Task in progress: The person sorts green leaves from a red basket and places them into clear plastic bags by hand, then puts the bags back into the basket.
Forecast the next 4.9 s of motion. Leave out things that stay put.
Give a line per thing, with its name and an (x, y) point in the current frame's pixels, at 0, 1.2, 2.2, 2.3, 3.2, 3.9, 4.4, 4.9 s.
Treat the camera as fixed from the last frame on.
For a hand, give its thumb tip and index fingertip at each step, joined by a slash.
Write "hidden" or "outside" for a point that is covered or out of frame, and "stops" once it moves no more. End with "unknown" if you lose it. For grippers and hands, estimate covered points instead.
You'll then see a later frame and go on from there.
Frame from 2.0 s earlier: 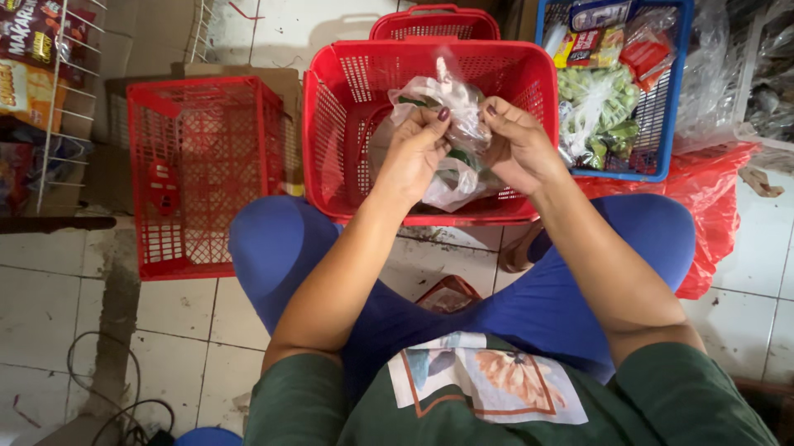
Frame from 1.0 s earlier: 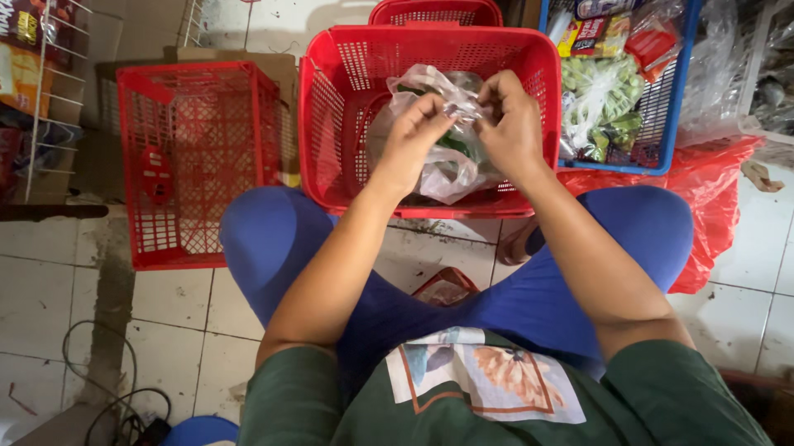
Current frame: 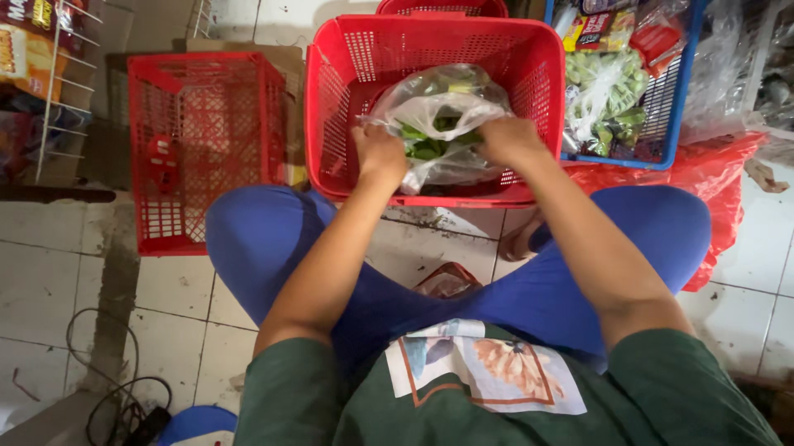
large translucent white plastic bag of leaves: (440, 130) (441, 120) (448, 127) (457, 126) (454, 136) (447, 133) (457, 125) (452, 122)
small clear plastic bag: hidden (350, 93) (373, 78) (380, 81) (378, 100) (375, 113) hidden hidden
bunch of green leaves: hidden hidden hidden hidden hidden hidden (460, 116) (462, 99)
left hand: (406, 161)/(389, 144) (378, 109)/(369, 98) (396, 119)/(391, 88) (400, 114)/(397, 104) (395, 137)/(392, 121) (396, 150)/(388, 128) (411, 118)/(390, 77) (397, 96)/(387, 74)
right hand: (476, 151)/(487, 136) (473, 125)/(482, 83) (492, 78)/(485, 81) (511, 62)/(502, 64) (515, 71)/(513, 60) (492, 161)/(487, 115) (448, 167)/(433, 121) (473, 123)/(476, 97)

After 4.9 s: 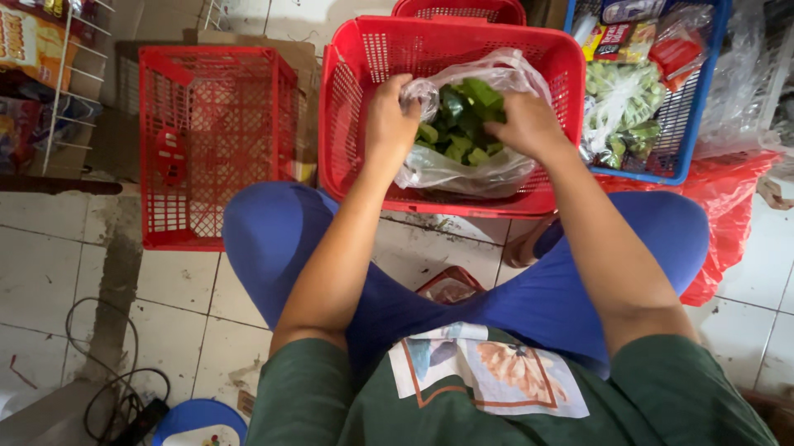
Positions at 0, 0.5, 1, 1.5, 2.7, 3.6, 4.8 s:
bunch of green leaves: (479, 105) (503, 88) (480, 101) (491, 101) (475, 93) (456, 98) (492, 90)
left hand: (416, 99)/(407, 77) (435, 106)/(429, 83) (452, 105)/(449, 99) (465, 112)/(459, 99) (465, 109)/(466, 97) (451, 101)/(464, 95) (480, 119)/(476, 116)
right hand: (489, 130)/(493, 103) (487, 98)/(486, 85) (479, 103)/(471, 97) (497, 84)/(500, 80) (484, 97)/(479, 85) (468, 142)/(466, 115) (492, 99)/(495, 71)

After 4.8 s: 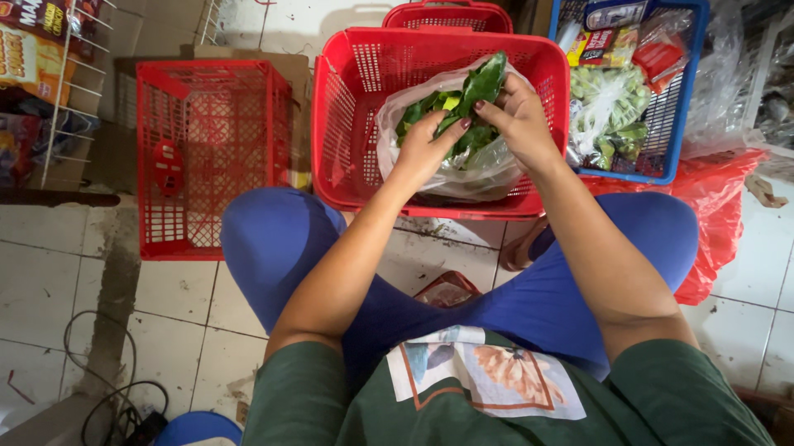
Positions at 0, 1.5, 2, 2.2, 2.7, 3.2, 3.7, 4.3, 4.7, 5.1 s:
bunch of green leaves: (476, 97) (463, 114) (465, 116) (461, 113) (459, 115) (464, 109) (450, 105) (472, 108) (485, 105) (453, 126)
left hand: (465, 125)/(462, 122) (450, 133)/(444, 120) (458, 134)/(461, 131) (458, 132)/(465, 127) (458, 125)/(466, 124) (453, 124)/(457, 118) (444, 121)/(447, 100) (460, 133)/(470, 109) (464, 126)/(475, 120) (435, 112)/(451, 110)
right hand: (476, 105)/(478, 78) (473, 135)/(477, 124) (471, 131)/(469, 129) (472, 128)/(470, 125) (478, 120)/(473, 118) (480, 121)/(475, 110) (468, 142)/(461, 116) (489, 107)/(477, 101) (482, 111)/(489, 94) (480, 130)/(454, 111)

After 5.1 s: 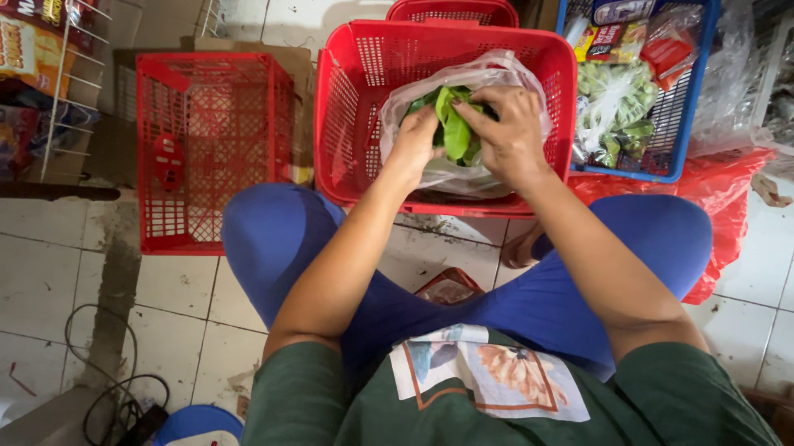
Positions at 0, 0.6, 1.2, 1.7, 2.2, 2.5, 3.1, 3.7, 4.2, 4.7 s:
small clear plastic bag: hidden hidden (455, 148) (448, 133) (442, 117) (436, 124) (473, 100) (498, 102) (474, 77) (478, 77)
bunch of green leaves: (457, 121) (452, 109) (477, 112) (486, 100) (481, 102) (466, 124) (499, 126) (495, 122) (488, 101) (474, 116)
left hand: (438, 107)/(454, 105) (442, 104)/(452, 100) (445, 114)/(438, 85) (444, 144)/(445, 129) (438, 108)/(438, 100) (435, 111)/(439, 102) (472, 143)/(487, 115) (471, 139)/(469, 127) (471, 132)/(461, 119) (463, 127)/(463, 103)
right hand: (483, 125)/(457, 106) (475, 107)/(487, 64) (482, 111)/(481, 95) (486, 106)/(483, 86) (478, 106)/(490, 83) (470, 133)/(471, 110) (490, 133)/(494, 94) (501, 105)/(510, 104) (487, 117)/(501, 91) (481, 126)/(482, 114)

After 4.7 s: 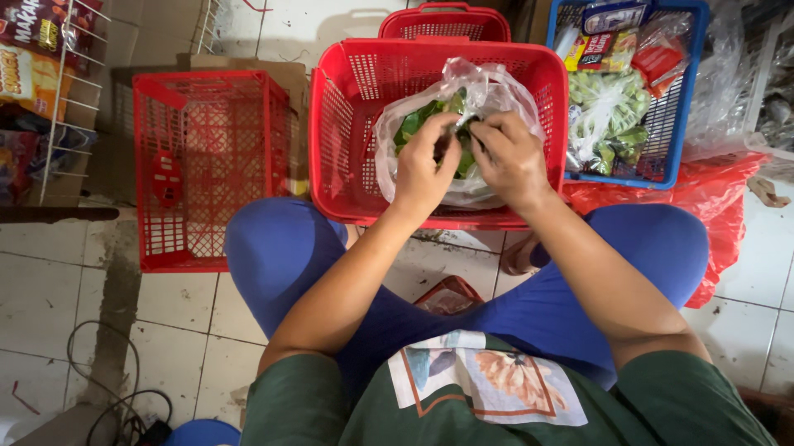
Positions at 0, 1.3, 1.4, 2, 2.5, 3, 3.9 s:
small clear plastic bag: (469, 92) (449, 116) (449, 117) (450, 116) (437, 118) (408, 100) (412, 110)
left hand: (456, 140)/(455, 117) (437, 115)/(436, 105) (443, 115)/(441, 109) (440, 116)/(439, 107) (430, 114)/(426, 106) (395, 96)/(391, 87) (405, 105)/(400, 95)
right hand: (474, 138)/(474, 127) (452, 108)/(453, 94) (451, 105)/(453, 92) (454, 104)/(465, 93) (445, 109)/(453, 97) (450, 136)/(446, 106) (482, 134)/(478, 121)

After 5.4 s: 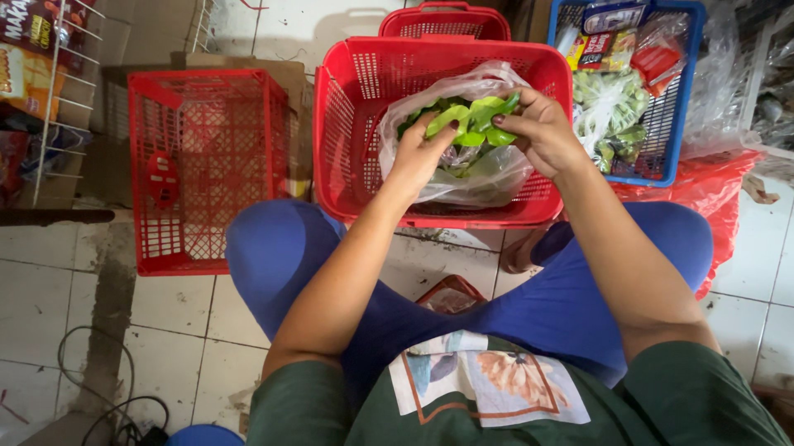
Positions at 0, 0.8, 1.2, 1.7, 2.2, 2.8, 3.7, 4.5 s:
large translucent white plastic bag of leaves: (457, 139) (457, 139) (457, 139) (457, 139) (457, 139) (457, 139) (457, 139) (478, 162)
small clear plastic bag: (458, 157) (468, 161) (450, 161) (455, 146) (437, 125) (465, 135) (488, 97) hidden
bunch of light green leaves: (474, 120) (462, 130) (447, 124) (476, 124) (464, 138) (485, 146) (490, 106) hidden
left hand: (454, 126)/(455, 115) (457, 141)/(452, 138) (441, 128)/(445, 130) (445, 121)/(455, 125) (441, 116)/(435, 94) (474, 148)/(479, 117) (483, 147)/(477, 128) (455, 133)/(444, 121)
right hand: (499, 120)/(496, 100) (483, 142)/(480, 123) (464, 163)/(454, 123) (477, 139)/(479, 113) (472, 147)/(474, 121) (476, 155)/(481, 135) (489, 122)/(498, 113) (525, 144)/(524, 118)

